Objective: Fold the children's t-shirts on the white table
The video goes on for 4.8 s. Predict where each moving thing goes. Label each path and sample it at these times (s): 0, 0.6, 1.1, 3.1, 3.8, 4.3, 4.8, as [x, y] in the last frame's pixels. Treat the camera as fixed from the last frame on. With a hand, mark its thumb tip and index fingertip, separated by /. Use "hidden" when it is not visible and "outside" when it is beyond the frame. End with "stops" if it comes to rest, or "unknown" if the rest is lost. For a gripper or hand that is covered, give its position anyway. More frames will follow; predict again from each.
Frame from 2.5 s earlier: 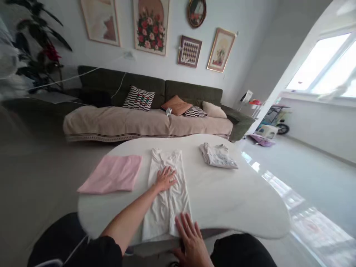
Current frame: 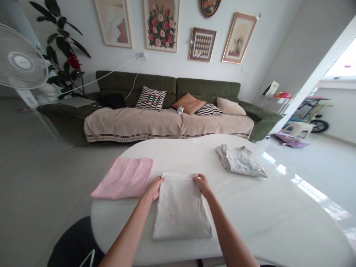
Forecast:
white t-shirt with pink rainbow print: [181, 207] [180, 204] [184, 229] [189, 218] [186, 216] [199, 226] [252, 234]
left hand: [169, 178]/[169, 179] [176, 189]/[174, 178] [173, 213]/[171, 198] [178, 221]/[178, 204] [175, 217]/[170, 211] unknown
right hand: [194, 179]/[194, 178] [182, 189]/[186, 178] [184, 219]/[186, 203] [202, 193]/[203, 191] [208, 220]/[206, 214] [228, 237]/[220, 218] [292, 245]/[272, 226]

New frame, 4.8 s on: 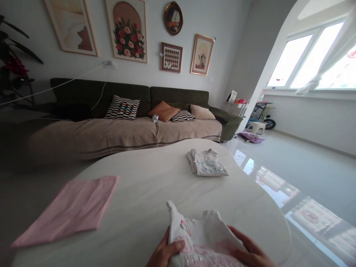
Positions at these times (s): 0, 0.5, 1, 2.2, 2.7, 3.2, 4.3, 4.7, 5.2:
white t-shirt with pink rainbow print: [205, 243] [213, 159] [210, 163] stops
pink t-shirt with colorful print: [75, 208] [75, 208] [74, 207] [136, 260] [133, 259] [130, 261] [151, 203] [152, 204] [149, 213]
left hand: [180, 242]/[183, 222] [200, 165]/[191, 159] [109, 210]/[105, 202] [148, 246]/[164, 224] [157, 239]/[170, 227] [93, 218]/[103, 202] [95, 257]/[82, 243] [134, 213]/[134, 199] [129, 198]/[128, 188]
right hand: [232, 247]/[222, 229] [230, 159]/[231, 153] [200, 181]/[198, 176] [177, 227]/[172, 226] [172, 245]/[166, 245] outside unknown

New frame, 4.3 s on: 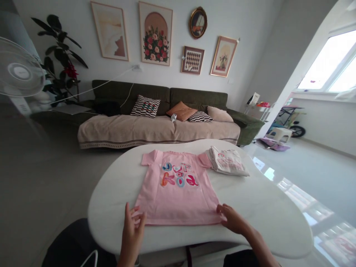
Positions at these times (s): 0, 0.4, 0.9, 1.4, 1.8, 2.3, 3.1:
pink t-shirt with colorful print: [178, 185] [177, 186] [175, 189] [173, 185] [172, 181] [173, 183] [175, 196]
left hand: [145, 211]/[134, 202] [165, 191]/[164, 181] [161, 179]/[159, 172] [164, 177]/[160, 168] [163, 177]/[155, 168] [164, 177]/[154, 169] [165, 177]/[161, 170]

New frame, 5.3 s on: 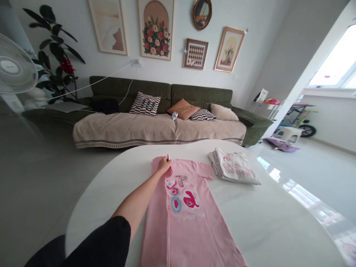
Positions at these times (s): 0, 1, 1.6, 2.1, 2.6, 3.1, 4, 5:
pink t-shirt with colorful print: [185, 211] [184, 209] [183, 203] [183, 203] [183, 203] [173, 203] [175, 214] [174, 208]
left hand: [171, 159]/[170, 159] [158, 168]/[158, 162] [157, 168]/[158, 162] [161, 169]/[160, 162] [164, 172]/[164, 164] [164, 172]/[165, 168] [168, 166]/[166, 167] [190, 176]/[187, 167]

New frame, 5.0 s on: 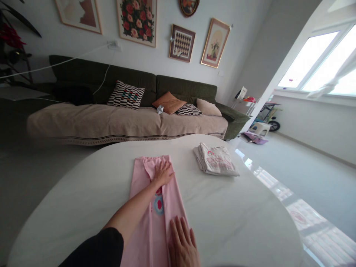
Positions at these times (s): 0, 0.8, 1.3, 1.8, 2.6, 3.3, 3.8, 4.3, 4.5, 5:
pink t-shirt with colorful print: [157, 209] [156, 217] [153, 227] outside [163, 227] [160, 230] [160, 228] [159, 184] [156, 204] [165, 219]
left hand: [175, 173]/[172, 164] [172, 241]/[168, 210] outside outside [146, 191]/[147, 194] [162, 210]/[160, 193] [145, 198]/[149, 189] [136, 197]/[137, 190] [150, 266]/[160, 254] [168, 248]/[177, 234]
right hand: [174, 242]/[171, 223] outside/[167, 250] outside/[173, 266] outside [179, 189]/[179, 192] [167, 199]/[169, 187] [176, 197]/[172, 190] [193, 179]/[185, 176] [200, 200]/[190, 194] outside/[139, 263]

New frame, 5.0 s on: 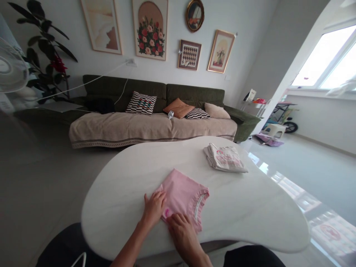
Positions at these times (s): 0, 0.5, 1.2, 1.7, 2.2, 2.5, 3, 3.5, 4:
white t-shirt with pink rainbow print: [227, 157] [227, 157] [227, 157] [227, 157] [227, 157] hidden hidden hidden [220, 137]
pink t-shirt with colorful print: [182, 199] [190, 212] [191, 216] [193, 215] [211, 213] [233, 155] [227, 155] [225, 154] [213, 150]
left hand: [187, 217]/[193, 211] [215, 251]/[220, 239] [169, 191]/[168, 193] [170, 205]/[168, 199] [194, 212]/[193, 196] [206, 176]/[207, 170] [191, 199]/[191, 192] stops
right hand: [172, 228]/[166, 225] [209, 198]/[207, 190] [213, 197]/[211, 200] [215, 205]/[217, 209] [235, 210]/[229, 209] [254, 158]/[253, 157] unknown

